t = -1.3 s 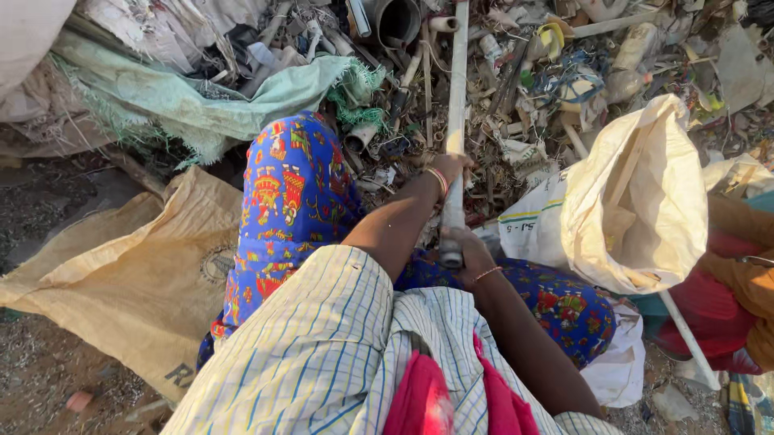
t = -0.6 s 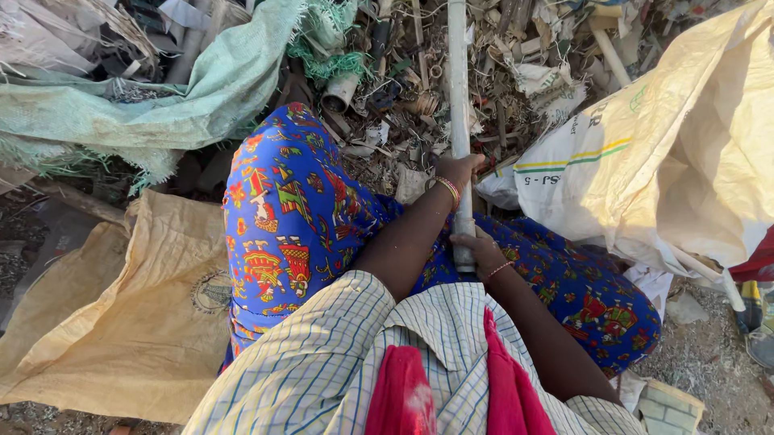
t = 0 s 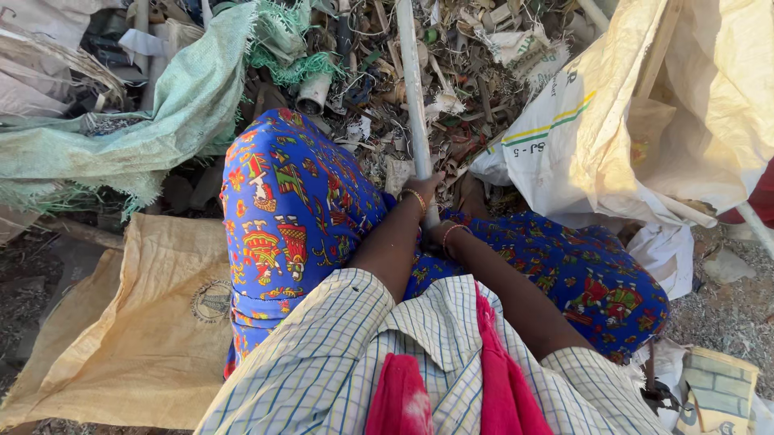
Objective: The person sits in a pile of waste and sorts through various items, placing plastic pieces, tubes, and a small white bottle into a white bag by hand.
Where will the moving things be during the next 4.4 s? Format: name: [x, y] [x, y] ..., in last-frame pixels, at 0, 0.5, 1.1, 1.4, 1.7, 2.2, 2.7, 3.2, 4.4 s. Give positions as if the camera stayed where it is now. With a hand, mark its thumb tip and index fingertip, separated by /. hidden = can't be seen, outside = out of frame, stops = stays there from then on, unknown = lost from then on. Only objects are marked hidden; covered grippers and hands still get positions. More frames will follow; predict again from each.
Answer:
long grey plastic pipe: [415, 103] [419, 55] [420, 57] [426, 84] [427, 118] [436, 156] [423, 135] [375, 82] outside
left hand: [445, 171]/[430, 179] [446, 191]/[442, 191] [447, 191]/[447, 193] [448, 192]/[444, 199] [434, 189]/[415, 212] [482, 227]/[467, 231] [397, 180]/[382, 165] [263, 88]/[263, 56] [309, 149]/[313, 105]
right hand: [420, 240]/[425, 244] [422, 224]/[422, 227] [431, 226]/[433, 226] [428, 229]/[427, 230] [426, 235]/[426, 232] [430, 225]/[429, 228] [425, 220]/[428, 221] [421, 211]/[431, 212] [322, 100]/[338, 104]

